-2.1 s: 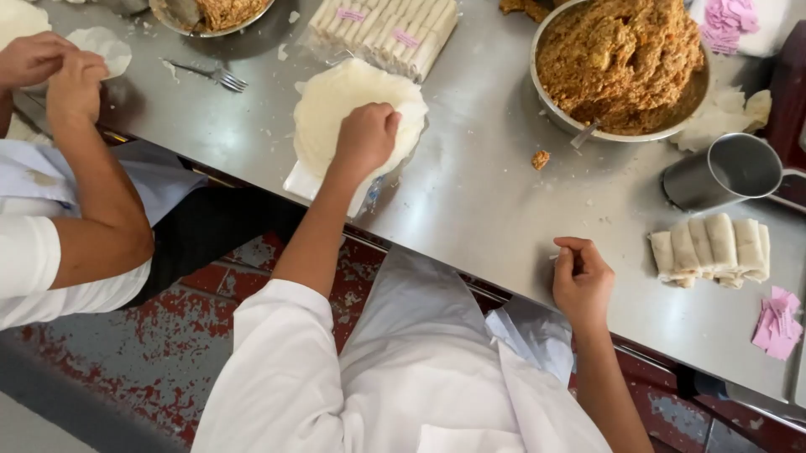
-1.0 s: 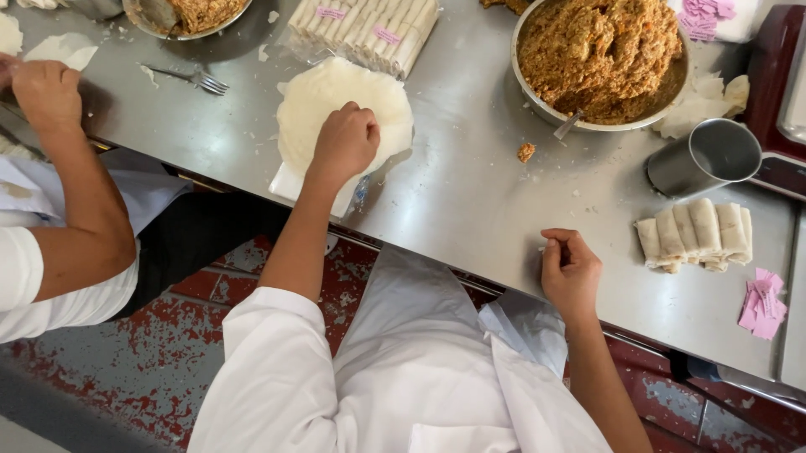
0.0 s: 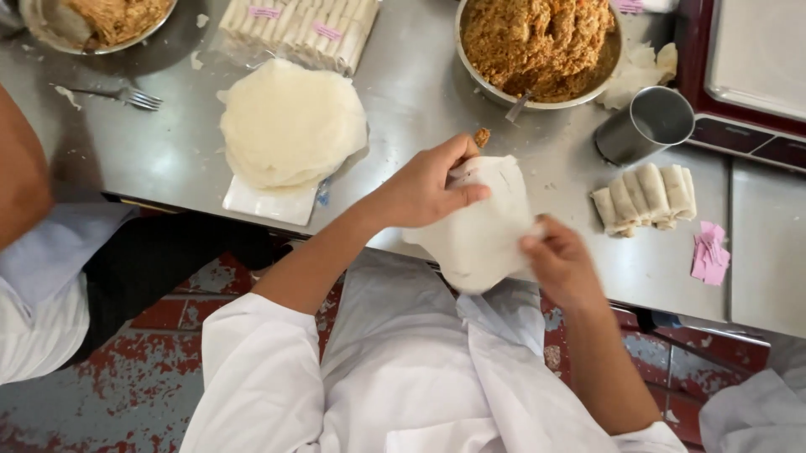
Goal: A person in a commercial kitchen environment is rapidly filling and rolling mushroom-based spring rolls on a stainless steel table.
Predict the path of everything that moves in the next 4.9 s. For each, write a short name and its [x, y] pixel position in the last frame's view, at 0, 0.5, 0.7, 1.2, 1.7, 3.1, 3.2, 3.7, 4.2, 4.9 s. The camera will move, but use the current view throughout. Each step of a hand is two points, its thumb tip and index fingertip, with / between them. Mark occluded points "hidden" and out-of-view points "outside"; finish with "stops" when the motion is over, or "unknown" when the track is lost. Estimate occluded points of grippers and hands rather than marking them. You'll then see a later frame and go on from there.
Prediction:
round spring roll wrapper: [481, 226] [460, 215] stops
metal fork: [519, 104] [519, 104] [519, 104] [519, 104] [519, 104] [588, 84] [551, 79] [586, 79] [539, 97] [517, 245]
left hand: [489, 191]/[467, 175] [457, 249]/[485, 242] [458, 268]/[473, 276] [475, 263]/[450, 211] [476, 262]/[452, 208] [476, 261]/[452, 207] [476, 261]/[452, 207] [475, 261]/[451, 207] [475, 261]/[451, 208] [453, 260]/[438, 269]
right hand: [523, 241]/[523, 243] [633, 136]/[657, 113] [607, 147]/[639, 149] [473, 221]/[476, 189] [495, 122]/[524, 100] [637, 86]/[621, 83] [591, 86]/[577, 81] [623, 72]/[610, 76] [552, 95]/[538, 100] [558, 237]/[542, 243]

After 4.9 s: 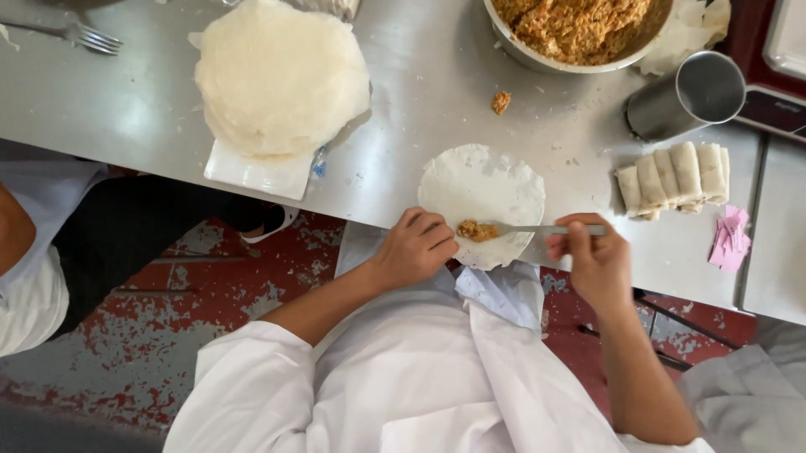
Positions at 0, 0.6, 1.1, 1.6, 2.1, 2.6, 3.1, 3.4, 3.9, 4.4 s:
round spring roll wrapper: [482, 204] [485, 205] [484, 204] [486, 173] [488, 187] [491, 186] stops
metal fork: [531, 229] [562, 106] [582, 158] [587, 79] stops
small clump of orange filling: [501, 102] [501, 102] [529, 160] hidden hidden hidden hidden hidden hidden hidden
left hand: [461, 244]/[444, 251] [456, 237]/[449, 248] [466, 244]/[461, 247] [482, 201]/[476, 197] [465, 211]/[466, 204] [453, 215]/[461, 201] [461, 200]/[476, 195] [478, 210]/[492, 205] [479, 220]/[487, 198] [484, 213]/[487, 213]
right hand: [578, 223]/[560, 228] [603, 111]/[583, 112] [642, 148]/[617, 153] [490, 205]/[491, 191] [510, 223]/[524, 220] [502, 237]/[513, 209] [518, 208]/[520, 205] [486, 210]/[489, 204] [507, 224]/[510, 209] [504, 217]/[501, 211]

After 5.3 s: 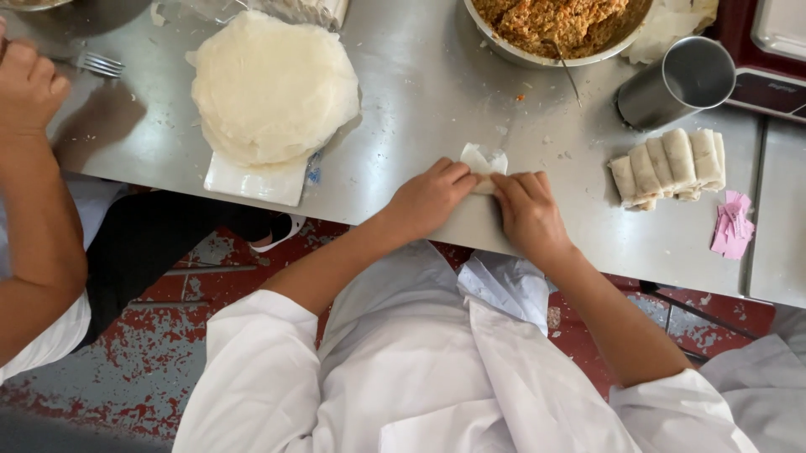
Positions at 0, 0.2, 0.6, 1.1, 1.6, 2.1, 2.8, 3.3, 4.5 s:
round spring roll wrapper: [484, 174] [482, 172] [486, 161] [486, 144] [484, 208] [484, 193] [716, 131] [703, 151] [703, 151]
left hand: [468, 185]/[469, 186] [469, 159]/[472, 163] [467, 162]/[467, 161] [472, 145]/[469, 146] [477, 214]/[467, 200] [493, 201]/[495, 184] [460, 196]/[462, 174] [452, 194]/[460, 184] [449, 194]/[455, 194]
right hand: [497, 188]/[495, 177] [504, 165]/[506, 163] [487, 163]/[503, 160] [490, 152]/[497, 137] [495, 212]/[502, 204] [479, 218]/[489, 178] [710, 137]/[736, 143] [541, 118]/[531, 106] [663, 64]/[639, 57]

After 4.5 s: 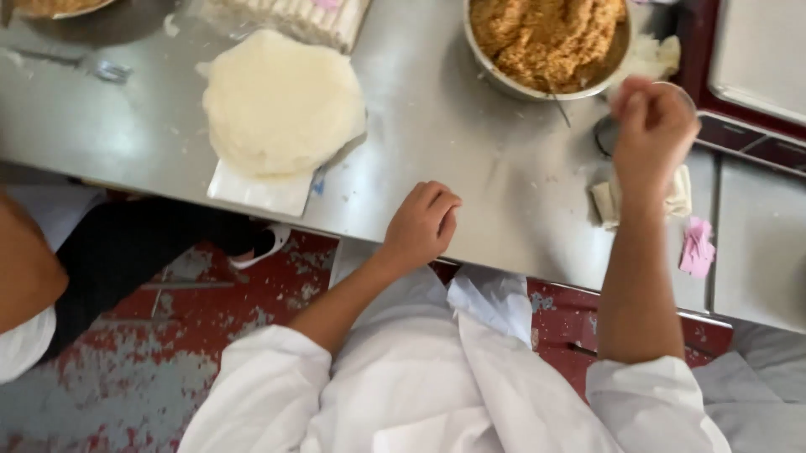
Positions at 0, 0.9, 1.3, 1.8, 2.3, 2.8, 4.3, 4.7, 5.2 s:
torn spring roll wrapper: hidden [320, 100] [331, 86] [307, 64] [607, 202] [531, 224] [523, 219] stops
metal fork: [559, 106] [559, 106] [559, 106] [559, 106] [559, 106] [559, 106] [559, 106] [573, 89] [585, 90]
left hand: [452, 207]/[458, 207] [303, 103]/[306, 104] [307, 87]/[302, 91] [256, 47]/[270, 42] [495, 158]/[513, 168] [464, 240]/[476, 239] [470, 252]/[452, 199] [472, 273]/[481, 217] [444, 255]/[483, 220]
right hand: [644, 101]/[623, 94] [521, 212]/[509, 207] [522, 213]/[510, 209] [519, 211]/[510, 204] [553, 220]/[556, 211] [620, 125]/[654, 101] [459, 213]/[457, 184] [583, 89]/[571, 82] [594, 95]/[583, 85]

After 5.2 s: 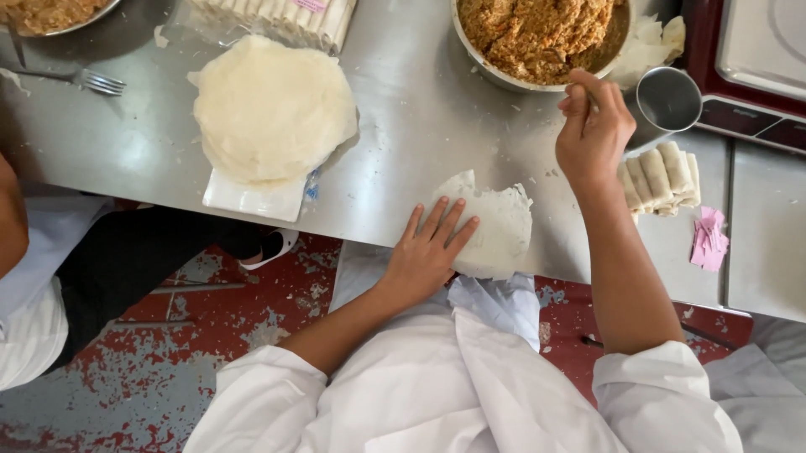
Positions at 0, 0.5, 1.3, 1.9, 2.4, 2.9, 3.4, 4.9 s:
torn spring roll wrapper: [486, 229] [486, 229] [470, 218] [487, 207] [487, 198] [492, 206] [495, 197] [478, 189]
metal fork: [573, 81] [547, 68] [543, 202] [623, 129] [550, 105] stops
left hand: [440, 255]/[476, 219] [442, 259]/[476, 220] [432, 248]/[442, 264] [484, 233]/[476, 232] [475, 235]/[473, 233] [454, 235]/[447, 227] [436, 233]/[449, 226] [466, 240]/[472, 230]
right hand: [583, 85]/[572, 75] [549, 73]/[540, 60] [580, 197]/[567, 199] [637, 129]/[625, 117] [484, 237]/[486, 228] [503, 242]/[521, 241] [500, 253]/[498, 230] [478, 222]/[469, 198]

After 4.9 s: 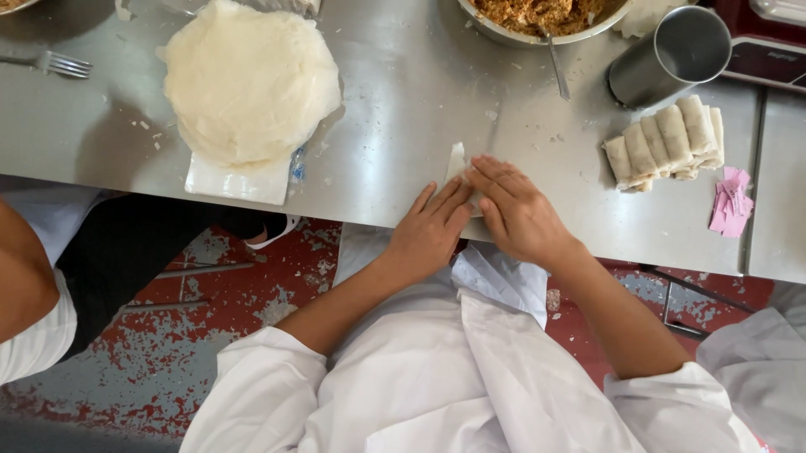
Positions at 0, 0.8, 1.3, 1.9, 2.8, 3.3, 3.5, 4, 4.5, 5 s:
torn spring roll wrapper: [463, 176] [472, 186] [476, 186] [474, 175] [475, 147] [478, 225] [478, 208] [480, 195] [478, 184] [486, 197]
left hand: [465, 219]/[471, 209] [459, 212]/[466, 209] [461, 185]/[464, 187] [462, 166]/[462, 169] [463, 149]/[461, 146] [468, 232]/[461, 221] [466, 205]/[464, 195] [467, 191]/[459, 192] [466, 192]/[478, 180] [492, 200]/[477, 200]
right hand: [477, 200]/[467, 174] [483, 218]/[487, 207] [491, 189]/[495, 190] [491, 167]/[496, 168] [479, 156]/[489, 146] [491, 231]/[497, 226] [493, 204]/[497, 202] [493, 190]/[502, 192] [470, 206]/[494, 163] [471, 212]/[477, 191]

